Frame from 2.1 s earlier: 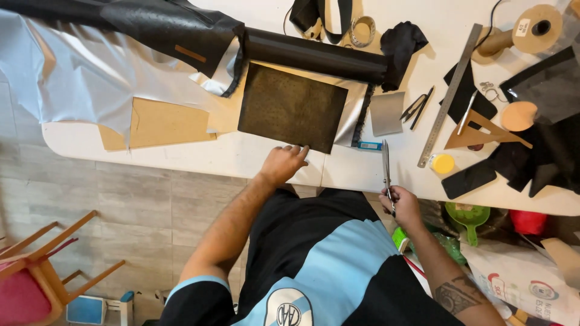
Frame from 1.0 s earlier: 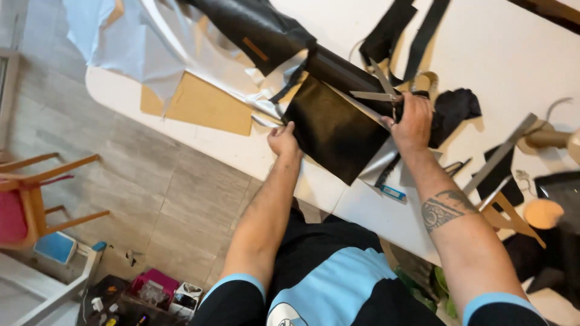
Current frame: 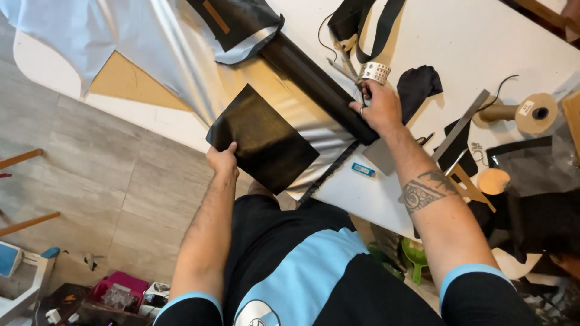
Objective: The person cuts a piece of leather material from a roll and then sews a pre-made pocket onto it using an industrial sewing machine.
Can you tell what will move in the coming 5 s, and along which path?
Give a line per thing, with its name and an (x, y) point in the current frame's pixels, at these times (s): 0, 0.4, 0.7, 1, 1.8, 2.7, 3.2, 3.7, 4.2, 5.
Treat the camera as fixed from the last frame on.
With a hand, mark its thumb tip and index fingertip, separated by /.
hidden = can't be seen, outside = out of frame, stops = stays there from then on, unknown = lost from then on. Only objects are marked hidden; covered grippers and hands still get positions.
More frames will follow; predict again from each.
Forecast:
large metal scissors: (355, 78) (364, 87) (340, 115) (303, 138) (336, 133) (365, 183) (365, 191) (383, 178) (388, 174) (386, 180)
plain black leather rectangle: (262, 139) (265, 136) (265, 138) (264, 139) (281, 131) (286, 131) (280, 132) stops
roll of black and silver fabric: (313, 86) (325, 58) (333, 87) stops
left hand: (235, 140)/(221, 139) (246, 154)/(237, 152) (248, 164)/(243, 166) (258, 167)/(246, 163) (257, 159)/(243, 150) (249, 135)/(237, 116) (245, 154)/(230, 138) (287, 184)/(276, 159) (293, 190)/(295, 178) (304, 186)/(298, 177)
right hand: (349, 107)/(362, 91) (361, 112)/(375, 94) (340, 133)/(349, 115) (311, 155)/(314, 137) (332, 155)/(341, 142) (354, 200)/(366, 189) (358, 211)/(367, 197) (388, 198)/(388, 182) (397, 191)/(392, 177) (395, 199)/(390, 187)

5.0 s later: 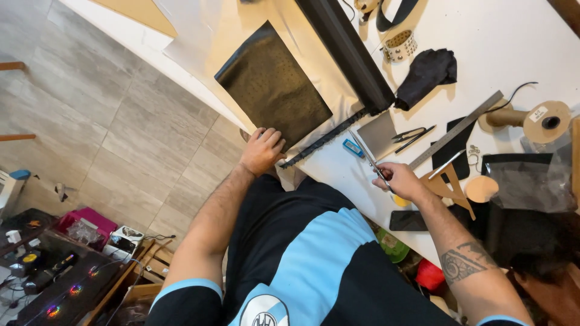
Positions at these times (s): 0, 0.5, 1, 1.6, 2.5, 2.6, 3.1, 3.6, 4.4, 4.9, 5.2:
large metal scissors: (371, 161) (373, 165) (369, 161) (357, 142) (353, 139) (353, 139) (347, 132) (337, 122) (331, 115) (312, 89) (297, 62)
left hand: (285, 148)/(281, 137) (232, 74)/(224, 70) (244, 122)/(221, 114) (267, 150)/(259, 145) (267, 146)/(249, 135) (273, 136)/(257, 116) (286, 134)/(267, 101) (285, 134)/(265, 101) stops
right hand: (375, 182)/(374, 170) (376, 186)/(376, 176) (372, 182)/(371, 171) (359, 164)/(358, 153) (356, 163)/(356, 155) (356, 162)/(356, 155) (350, 154)/(350, 147) (341, 145)/(341, 141) (332, 136)/(333, 131) (315, 111)/(317, 108) (298, 82)/(301, 80)

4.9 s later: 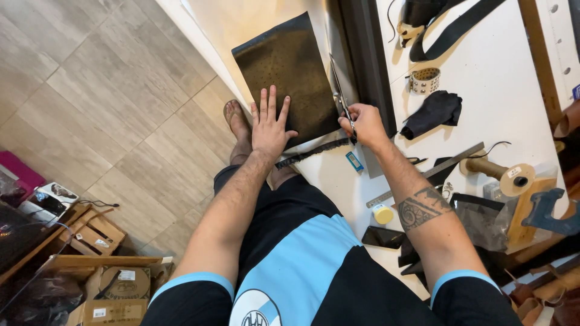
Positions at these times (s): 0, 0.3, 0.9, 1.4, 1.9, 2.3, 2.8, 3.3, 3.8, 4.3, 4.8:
large metal scissors: (342, 100) (329, 63) (328, 79) (226, 85) (186, 48) (188, 40) (203, 28) (220, 9) outside outside outside
left hand: (296, 134)/(288, 96) (296, 135)/(288, 97) (276, 110)/(265, 79) (210, 35)/(205, 36) (208, 29)/(204, 29) (206, 27)/(203, 28) (206, 24)/(202, 26) (207, 24)/(201, 25) (205, 20)/(198, 23) stops
right hand: (340, 122)/(341, 119) (331, 89)/(333, 87) (334, 118)/(336, 117) (218, 132)/(223, 126) (166, 70)/(165, 74) (173, 55)/(172, 59) (190, 53)/(188, 56) (207, 40)/(205, 44) (223, 29)/(220, 37) (240, 22)/(236, 28) (251, 18)/(248, 22)

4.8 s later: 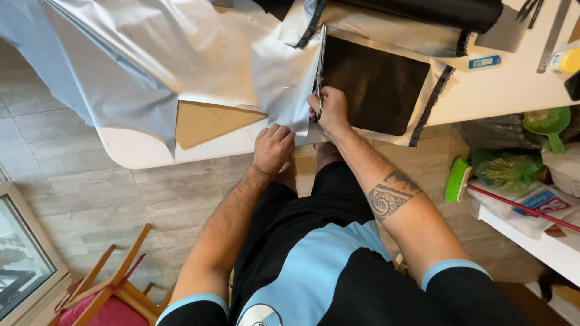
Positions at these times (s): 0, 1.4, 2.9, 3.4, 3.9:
large metal scissors: (319, 80) (474, 117) (543, 118) hidden hidden
plain black leather rectangle: (373, 85) (375, 83) (326, 218) (273, 275) outside
black zippered pocket panel with silver lining: (295, 18) (295, 18) outside (167, 110) (91, 229)
left hand: (293, 133)/(291, 138) (355, 97)/(361, 74) (338, 242)/(340, 233) (279, 275)/(278, 279) outside
right hand: (308, 96)/(309, 99) (435, 146)/(455, 131) outside unknown

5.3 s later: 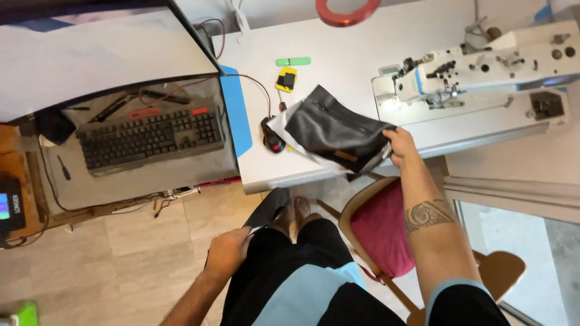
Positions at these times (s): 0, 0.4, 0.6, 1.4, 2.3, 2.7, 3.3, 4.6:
plain black leather rectangle: (263, 213) (225, 212) (213, 217) (314, 64) (267, 64) stops
black zippered pocket panel with silver lining: (333, 132) (347, 134) (347, 131) (346, 130) (346, 130) (347, 130) (369, 132) (368, 127)
left hand: (251, 237)/(248, 239) (219, 215)/(218, 215) (207, 197)/(208, 201) (280, 42)/(279, 48) (282, 98)/(273, 78) (325, 107)/(320, 86) (327, 127)/(323, 118) (356, 126)/(374, 110)
right hand: (384, 130)/(384, 130) (398, 132)/(410, 129) (382, 156)/(394, 148) (364, 214)/(368, 212) (379, 195)/(381, 192) (388, 162)/(394, 165) (423, 131)/(430, 131) (415, 125)/(419, 125)

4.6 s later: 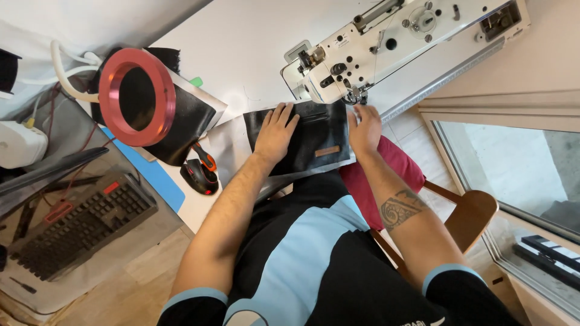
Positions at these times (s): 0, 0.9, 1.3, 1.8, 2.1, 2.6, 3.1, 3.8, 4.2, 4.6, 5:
black zippered pocket panel with silver lining: (297, 139) (298, 143) (297, 143) (293, 141) (292, 141) (294, 139) (297, 146) (312, 151) (311, 148) (307, 150) (295, 152)
left hand: (284, 141)/(296, 116) (293, 163)/(308, 128) (237, 134)/(238, 123) (234, 125)/(234, 123) (232, 122)/(232, 116) (286, 163)/(280, 137) (289, 169)/(282, 143) (321, 161)/(318, 143) (342, 143)/(333, 117) (338, 146)/(331, 120) (333, 149)/(329, 127)
right hand: (349, 113)/(355, 110) (354, 91)/(357, 88) (306, 141)/(308, 128) (267, 176)/(254, 141) (265, 176)/(253, 140) (337, 133)/(346, 109) (366, 138)/(355, 107) (362, 141)/(358, 114) (359, 139)/(348, 110) (359, 125)/(354, 113) (330, 116)/(317, 105)

